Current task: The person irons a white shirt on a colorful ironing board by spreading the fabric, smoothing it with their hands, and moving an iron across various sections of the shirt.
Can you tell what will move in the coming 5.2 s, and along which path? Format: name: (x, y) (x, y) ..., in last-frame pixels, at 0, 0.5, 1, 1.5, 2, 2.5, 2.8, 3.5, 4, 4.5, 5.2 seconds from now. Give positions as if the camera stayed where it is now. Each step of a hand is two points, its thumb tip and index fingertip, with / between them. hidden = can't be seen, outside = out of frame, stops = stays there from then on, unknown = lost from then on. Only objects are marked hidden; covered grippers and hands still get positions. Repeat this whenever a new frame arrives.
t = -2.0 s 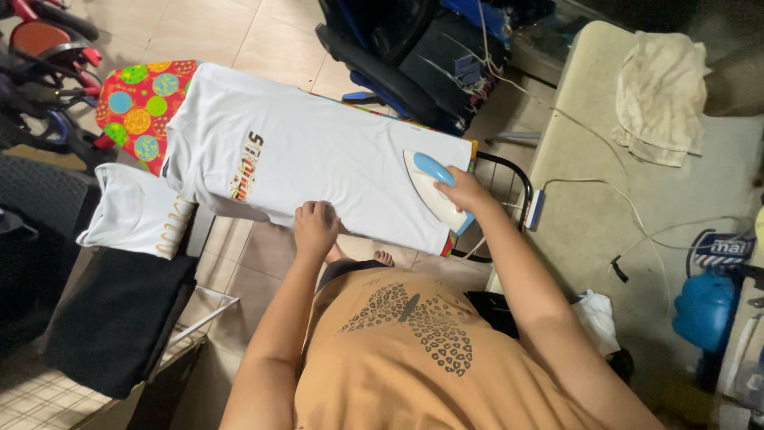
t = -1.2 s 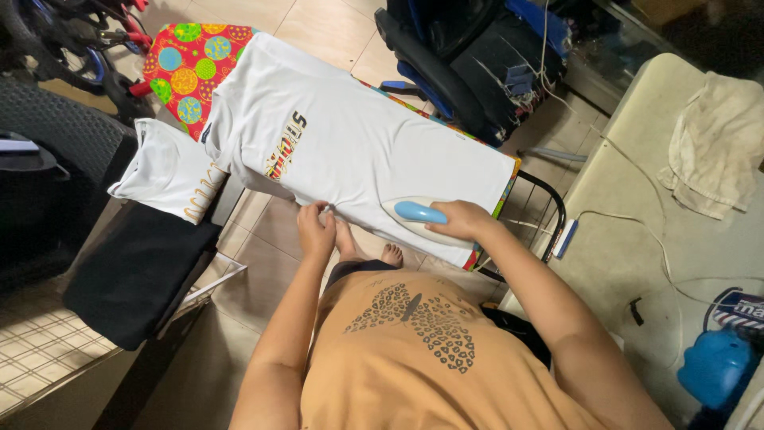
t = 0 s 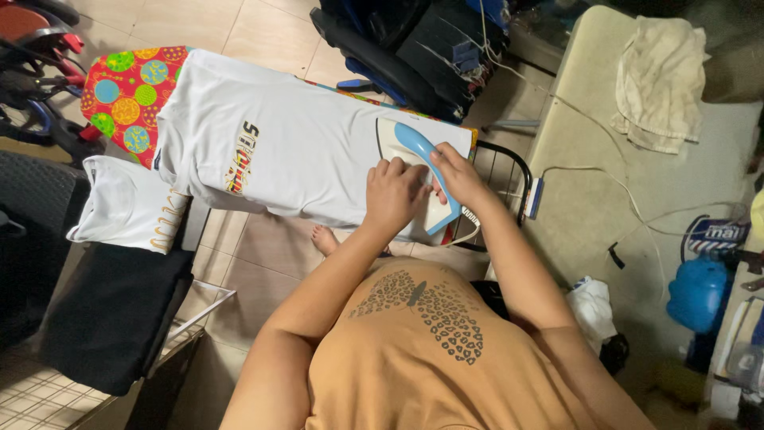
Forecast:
blue and white iron: (418, 165) (439, 175) (450, 177) (463, 182) (464, 190) (473, 186) (475, 180) (492, 162) (455, 194) (414, 158) (412, 141)
white and blue power strip: (534, 197) (534, 197) (534, 197) (552, 196) (573, 202) (598, 239) (580, 234) stops
left hand: (427, 190)/(425, 172) (443, 195)/(444, 180) (459, 189)/(453, 193) (472, 202)/(451, 209) (470, 206)/(450, 213) (478, 202)/(460, 214) (482, 197)/(468, 208) (485, 191)/(491, 178) (375, 192)/(354, 161) (366, 206)/(339, 171) (366, 203)/(338, 168)
right hand: (432, 155)/(428, 162) (455, 160)/(450, 168) (458, 189)/(464, 176) (546, 220)/(554, 193) (572, 221)/(589, 198) (608, 247)/(620, 239) (608, 250)/(611, 255) (501, 192)/(498, 181) (457, 204)/(463, 194) (412, 158)/(421, 150) (412, 140)/(422, 135)

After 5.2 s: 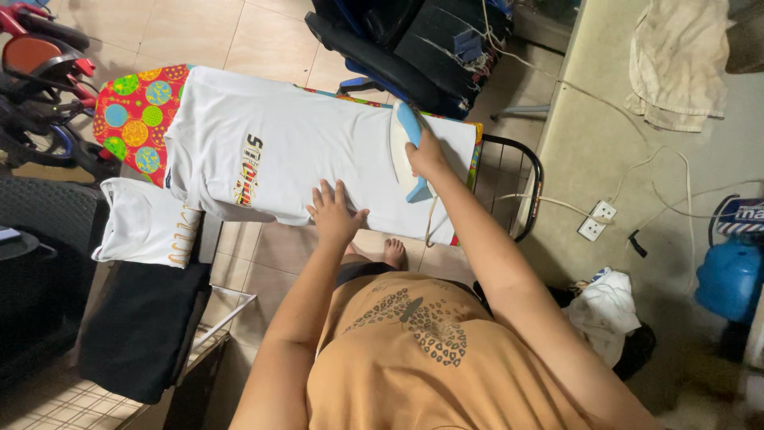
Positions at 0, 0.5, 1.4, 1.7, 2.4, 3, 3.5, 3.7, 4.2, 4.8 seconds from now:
blue and white iron: (409, 146) (429, 140) (454, 184) (463, 150) (432, 176) (414, 162) (399, 186) (394, 210) (557, 356) outside
white T-shirt with colorful lettering: (310, 155) (310, 155) (310, 155) (310, 155) (310, 155) (322, 172) (326, 173) (314, 176) (331, 174) (331, 174)
left hand: (367, 213)/(337, 181) (368, 213)/(338, 181) (370, 214)/(339, 182) (371, 216)/(339, 184) (367, 212)/(340, 185) (270, 201)/(250, 189) (232, 184)/(217, 173) (263, 184)/(255, 171) (403, 247)/(411, 241) (456, 384)/(460, 371)
right hand: (408, 145)/(419, 138) (428, 136)/(439, 136) (457, 181)/(466, 181) (467, 143)/(476, 143) (431, 182)/(439, 172) (414, 165)/(418, 151) (402, 193)/(405, 179) (397, 215)/(402, 200) (553, 379)/(559, 377) outside

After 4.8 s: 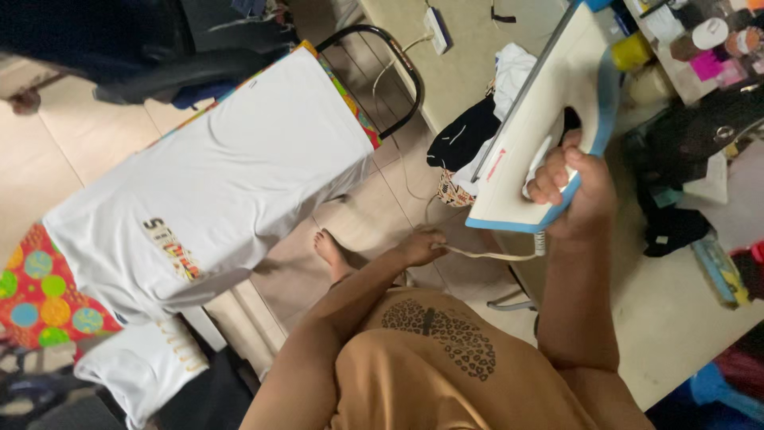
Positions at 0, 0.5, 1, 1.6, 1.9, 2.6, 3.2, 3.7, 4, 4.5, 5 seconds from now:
blue and white iron: (547, 131) (341, 91) (258, 154) (152, 191) (178, 179) (178, 181) (128, 223) (112, 240) (79, 260) (61, 263) (52, 299)
white T-shirt with colorful lettering: (215, 191) (215, 191) (215, 191) (217, 217) (220, 213) (229, 217) (230, 220) (221, 224) (216, 225) (225, 219) (211, 213)
left hand: (445, 255)/(443, 245) (350, 244)/(355, 248) (273, 270)/(278, 271) (118, 282)/(107, 288) (88, 291)/(69, 318) (69, 297)/(79, 301) (85, 274)/(95, 286) (52, 279)/(53, 286) (53, 292)/(47, 299) (80, 306)/(90, 308) (84, 323)/(92, 329)
right hand: (574, 152)/(572, 144) (355, 106)/(356, 88) (258, 151)/(260, 141) (147, 192)/(152, 177) (170, 181)/(177, 167) (174, 183)/(178, 167) (124, 225)/(130, 209) (108, 243)/(113, 224) (73, 264)/(82, 244) (49, 268)/(62, 248) (41, 306)/(56, 286)

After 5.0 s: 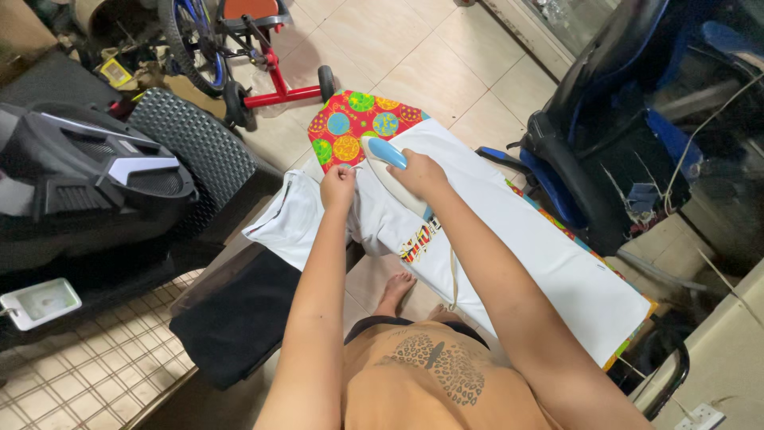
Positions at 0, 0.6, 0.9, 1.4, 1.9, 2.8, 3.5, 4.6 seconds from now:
blue and white iron: (393, 171) (390, 178) (395, 173) (402, 158) (421, 166) (417, 153) (471, 190) (385, 179)
right hand: (388, 169)/(403, 166) (384, 175)/(400, 172) (393, 170)/(408, 165) (401, 156)/(417, 150) (417, 160)/(435, 155) (415, 151)/(431, 146) (467, 187)/(481, 180) (377, 176)/(396, 170)

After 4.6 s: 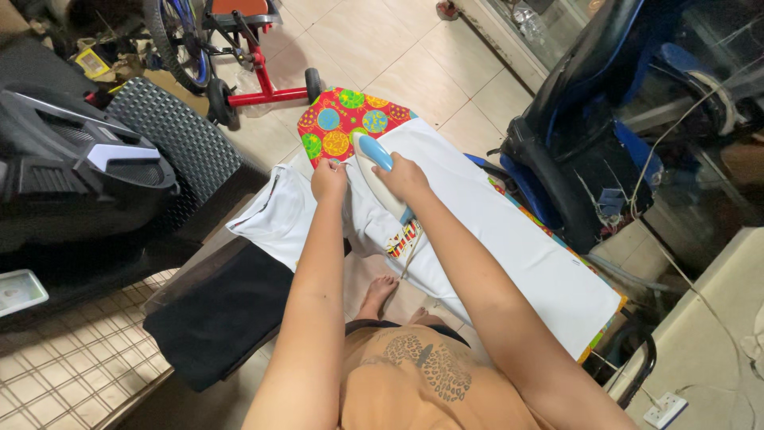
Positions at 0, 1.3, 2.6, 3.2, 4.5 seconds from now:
blue and white iron: (380, 172) (461, 216) (442, 232) (407, 234) (447, 212)
left hand: (344, 165)/(335, 171) (345, 201)/(337, 197) (368, 217)/(354, 210) (360, 223)/(352, 219) (357, 220)/(347, 215)
right hand: (372, 168)/(390, 164) (457, 214)/(468, 212) (437, 232)/(447, 221) (404, 237)/(415, 225) (440, 208)/(456, 209)

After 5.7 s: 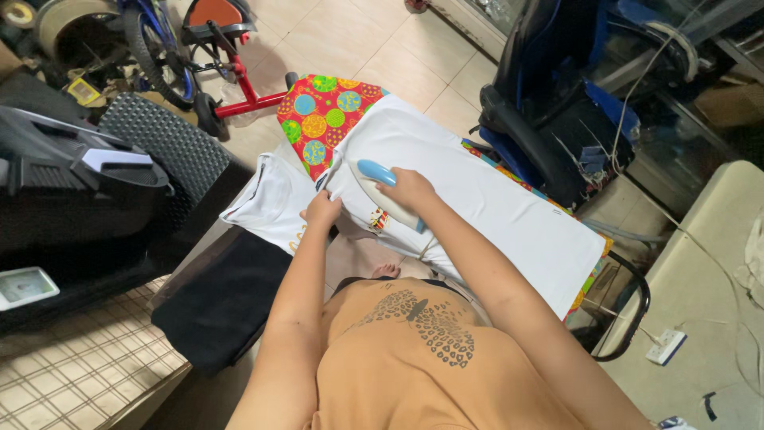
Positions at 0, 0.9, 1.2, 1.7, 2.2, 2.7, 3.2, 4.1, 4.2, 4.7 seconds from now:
blue and white iron: (383, 189) (447, 199) (489, 196) (453, 221) (536, 266) (543, 230) (534, 209) (575, 235) (589, 243) (603, 265)
left hand: (339, 199)/(330, 196) (390, 215)/(379, 190) (388, 218)/(378, 190) (390, 220)/(378, 190) (417, 237)/(417, 210) (433, 244)/(429, 216) stops
right hand: (378, 189)/(391, 182) (447, 193)/(458, 194) (491, 188)/(502, 190) (454, 217)/(468, 212) (543, 261)/(549, 266) (543, 226)/(549, 229) (537, 205)/(545, 199) (580, 230)/(585, 230) (594, 238)/(598, 243) (609, 258)/(610, 265)

